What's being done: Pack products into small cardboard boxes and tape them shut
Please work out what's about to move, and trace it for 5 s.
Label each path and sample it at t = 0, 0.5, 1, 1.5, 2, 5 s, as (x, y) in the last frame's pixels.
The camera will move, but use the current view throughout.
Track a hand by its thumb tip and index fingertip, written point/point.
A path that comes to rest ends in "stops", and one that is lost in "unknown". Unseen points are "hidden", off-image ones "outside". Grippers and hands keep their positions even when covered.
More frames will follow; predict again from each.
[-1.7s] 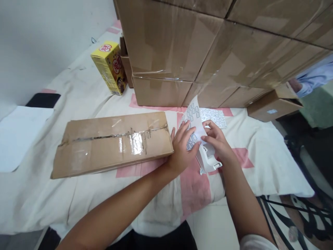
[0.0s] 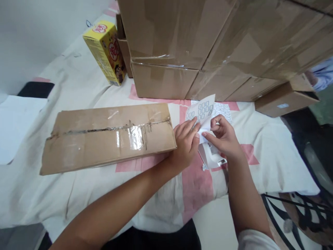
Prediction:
white sheet of blue-bordered labels: (201, 116) (229, 119) (192, 109) stops
long taped cardboard box: (109, 138) (109, 138) (109, 138) (109, 138) (119, 164) (287, 125)
small white sticker label: hidden (196, 129) (204, 135) (221, 134) (153, 172) hidden
left hand: (197, 134)/(202, 124) (194, 129)/(195, 130) (205, 135)/(198, 133) (189, 145)/(188, 135) (117, 137)/(121, 119) unknown
right hand: (201, 136)/(213, 129) (239, 123)/(250, 122) (205, 133)/(207, 143) (217, 136)/(222, 138) (154, 180)/(158, 176) (266, 144)/(304, 152)

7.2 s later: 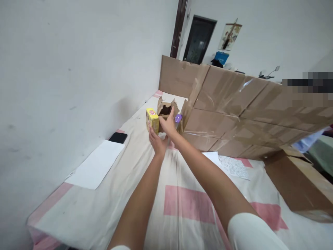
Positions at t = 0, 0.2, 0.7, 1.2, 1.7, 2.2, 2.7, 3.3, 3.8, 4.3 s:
yellow snack box: (152, 121) (146, 119) (131, 94) (149, 212) (184, 233) outside outside outside stops
small cardboard box with torn flaps: (167, 111) (160, 112) (157, 77) (188, 174) (200, 240) outside outside outside outside outside
left hand: (166, 134)/(151, 126) (157, 131)/(142, 125) (143, 117)/(126, 112) (141, 225)/(134, 203) unknown
right hand: (158, 119)/(168, 108) (153, 121)/(158, 118) (146, 116)/(152, 114) (208, 203)/(200, 180) (244, 249)/(243, 243) outside outside outside outside outside

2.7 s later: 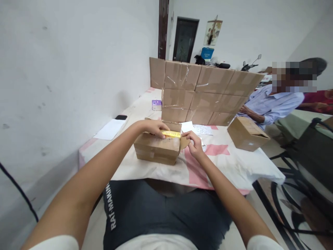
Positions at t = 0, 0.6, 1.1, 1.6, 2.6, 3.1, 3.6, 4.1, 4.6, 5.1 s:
yellow snack box: (171, 134) (168, 144) (168, 144) (168, 144) hidden hidden hidden hidden hidden hidden
small cardboard box with torn flaps: (159, 146) (165, 144) (162, 148) (170, 148) (168, 145) (165, 137) stops
left hand: (165, 138)/(171, 135) (152, 162)/(162, 151) (143, 142)/(147, 140) (155, 140)/(151, 140) (165, 153)/(167, 137) (196, 157)/(204, 155) (202, 151)/(204, 137) (202, 151)/(200, 134) (201, 151)/(198, 135) (202, 151)/(196, 134)
right hand: (188, 143)/(188, 143) (189, 143)/(188, 142) (189, 146)/(190, 147) (194, 143)/(190, 141) (210, 130)/(203, 132) (213, 131)/(205, 136) (213, 130)/(206, 135) (211, 132)/(204, 135) (212, 131)/(207, 134) (206, 136)/(205, 138)

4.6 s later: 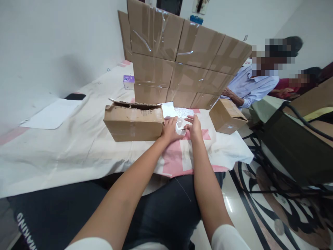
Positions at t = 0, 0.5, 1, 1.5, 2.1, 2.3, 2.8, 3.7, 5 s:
strip of clear tape: hidden hidden hidden hidden (189, 139) (188, 141) (191, 146) (200, 144) (126, 102)
left hand: (182, 136)/(178, 118) (182, 136)/(177, 117) (182, 136)/(177, 117) (183, 136)/(179, 118) (182, 136)/(178, 116) (182, 137)/(178, 117) (213, 117)/(212, 100) (198, 140)/(201, 143) (128, 113)/(126, 115)
right hand: (194, 113)/(188, 117) (187, 119)/(185, 121) (180, 122)/(182, 120) (186, 125)/(188, 120) (196, 145)/(196, 143) (195, 145)/(193, 145) (195, 145)/(196, 145) (204, 145)/(211, 145) (125, 82)/(133, 80)

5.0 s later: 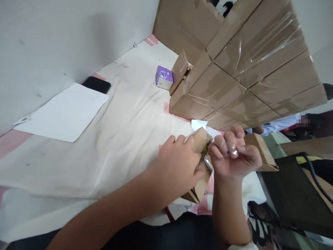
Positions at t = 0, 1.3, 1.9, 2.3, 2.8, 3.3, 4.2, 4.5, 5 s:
small cardboard box with torn flaps: (198, 167) (191, 165) (193, 167) (195, 168) (194, 166) (194, 169) (195, 175) (192, 176) (193, 178)
strip of clear tape: (209, 158) (206, 149) (206, 150) (209, 152) (212, 150) (211, 149) (217, 156) (209, 160) (208, 161)
left hand: (202, 168)/(193, 164) (196, 136)/(192, 142) (199, 134)/(197, 141) (201, 133)/(198, 142) (203, 131)/(198, 141) (198, 131)/(193, 139) (195, 126)/(189, 135) (203, 142)/(194, 133) (200, 157)/(206, 142)
right hand: (236, 147)/(241, 140) (221, 159)/(226, 155) (213, 162)/(224, 162) (217, 160)/(227, 163) (220, 159)/(227, 159) (219, 157)/(226, 158) (228, 159)/(231, 156) (223, 161)/(229, 160) (216, 161)/(225, 159)

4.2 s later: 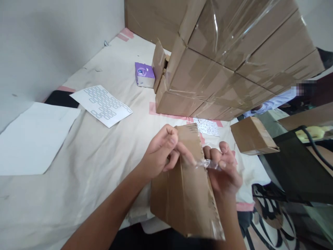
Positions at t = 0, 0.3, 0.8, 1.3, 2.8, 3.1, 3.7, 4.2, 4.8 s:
white sheet of blue-bordered labels: (102, 105) (102, 105) (102, 105) (102, 105) (102, 105) (102, 105) (107, 104) (179, 120) (234, 125)
small cardboard box with torn flaps: (186, 184) (183, 184) (181, 187) (174, 188) (154, 167) (161, 167) stops
strip of clear tape: (205, 163) (197, 168) (200, 165) (196, 166) (189, 162) (189, 162) (189, 162) (189, 162) hidden
left hand: (174, 131)/(170, 141) (187, 148)/(177, 138) (191, 160)/(195, 142) (187, 160)/(199, 163) (176, 142)/(175, 132) (193, 181)/(189, 144) (131, 121)/(118, 110) (196, 120)/(203, 117) (240, 158)/(255, 150)
right hand: (220, 161)/(224, 155) (215, 164)/(223, 159) (209, 162)/(219, 158) (208, 164)/(215, 162) (240, 143)/(241, 145) (225, 136)/(225, 137) (221, 139)/(220, 140) (236, 140)/(230, 145) (260, 150)/(253, 148)

